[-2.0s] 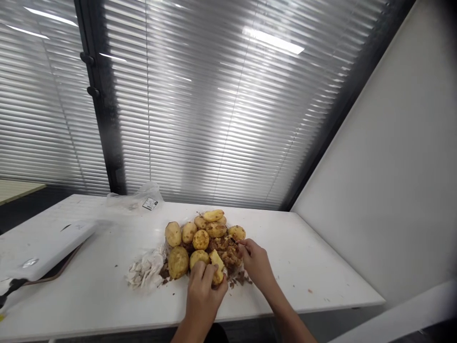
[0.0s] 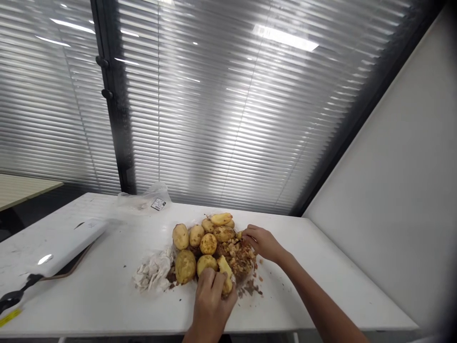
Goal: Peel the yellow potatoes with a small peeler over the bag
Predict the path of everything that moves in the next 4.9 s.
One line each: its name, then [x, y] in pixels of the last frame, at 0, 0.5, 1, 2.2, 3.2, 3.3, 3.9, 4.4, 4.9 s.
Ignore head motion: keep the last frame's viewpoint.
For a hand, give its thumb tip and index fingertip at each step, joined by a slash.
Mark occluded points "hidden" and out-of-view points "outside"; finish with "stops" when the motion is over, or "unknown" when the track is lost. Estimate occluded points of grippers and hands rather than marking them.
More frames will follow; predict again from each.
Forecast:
small dark peeler: [245, 237] [250, 238] [245, 238] [237, 267] [235, 271] [235, 274] [235, 280] [237, 270] [237, 273]
left hand: [227, 280]/[231, 284] [227, 279]/[230, 282] [227, 279]/[227, 281] [227, 288]/[222, 286] [225, 288]/[221, 288] stops
right hand: [245, 235]/[241, 240] [245, 241]/[243, 246] [239, 239]/[236, 242] [243, 269]/[243, 276] [243, 276]/[241, 282] [242, 277]/[240, 284] [243, 281]/[242, 288] [243, 272]/[246, 279] [243, 267]/[245, 273]

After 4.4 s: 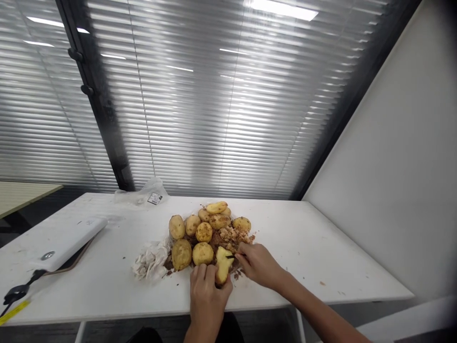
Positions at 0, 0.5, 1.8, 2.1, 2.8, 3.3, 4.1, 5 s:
small dark peeler: [233, 256] [233, 259] [234, 245] [231, 252] stops
right hand: [239, 258]/[242, 264] [239, 253]/[241, 259] [237, 250]/[242, 256] [236, 254]/[240, 258] [231, 250]/[236, 256] stops

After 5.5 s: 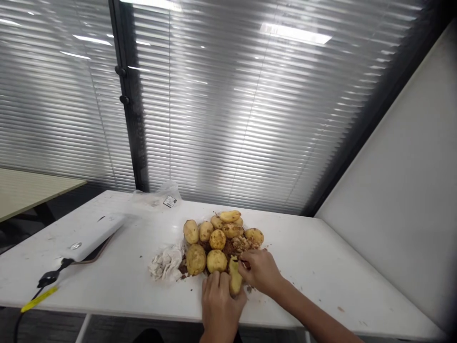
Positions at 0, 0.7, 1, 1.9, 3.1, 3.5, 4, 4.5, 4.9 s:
small dark peeler: [242, 262] [240, 261] [240, 259] [243, 253] [240, 257] [244, 251] [246, 259] [249, 267] [260, 235]
left hand: [231, 284]/[231, 285] [230, 282]/[230, 284] [230, 282]/[230, 283] [229, 282]/[229, 283] [230, 284]/[229, 282] [229, 283]/[229, 283] [229, 281]/[229, 281] [229, 282]/[229, 281] [229, 278]/[221, 269]
right hand: [241, 258]/[244, 265] [242, 261]/[246, 268] [243, 258]/[247, 264] [243, 256]/[248, 264] [241, 258]/[246, 264] [246, 256]/[251, 262] [250, 262]/[256, 267] [252, 265]/[258, 271] [260, 235]/[262, 246]

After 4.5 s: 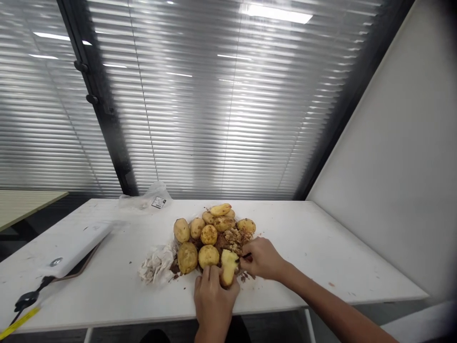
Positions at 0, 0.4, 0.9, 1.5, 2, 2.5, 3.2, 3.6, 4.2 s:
partly peeled yellow potato: [228, 268] [224, 265] [227, 262] [231, 259] [230, 244] [225, 251] [230, 266] stops
small dark peeler: [242, 259] [250, 227] [251, 231] [248, 234] [253, 230] [253, 238] [239, 255] [242, 261] [247, 253]
left hand: [223, 277]/[223, 276] [222, 273]/[215, 265] [225, 260]/[214, 264] [229, 255]/[221, 262] [229, 249]/[220, 246] [220, 261]/[212, 255] [226, 281]/[225, 271] stops
right hand: [246, 257]/[251, 262] [249, 227]/[253, 237] [251, 231]/[254, 242] [247, 234]/[250, 244] [253, 229]/[255, 240] [249, 237]/[253, 247] [244, 258]/[249, 262] [247, 259]/[252, 264] [251, 253]/[257, 257]

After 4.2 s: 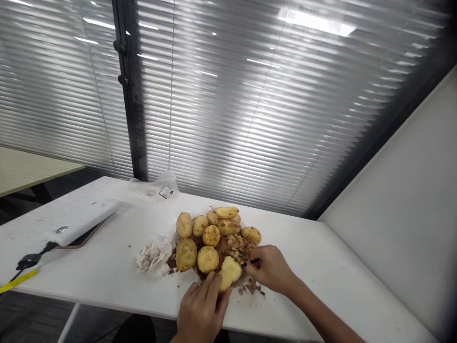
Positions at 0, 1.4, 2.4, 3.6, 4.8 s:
small dark peeler: [249, 263] [238, 265] [239, 254] [244, 254] [245, 256]
right hand: [254, 264]/[260, 270] [243, 261]/[247, 268] [240, 256]/[245, 264] [246, 255]/[252, 263] [248, 261]/[254, 268]

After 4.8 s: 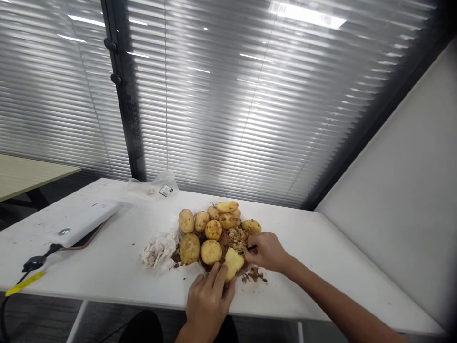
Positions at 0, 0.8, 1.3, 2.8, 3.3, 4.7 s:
small dark peeler: [248, 250] [249, 251] [249, 251] [246, 264] [242, 256] [241, 253]

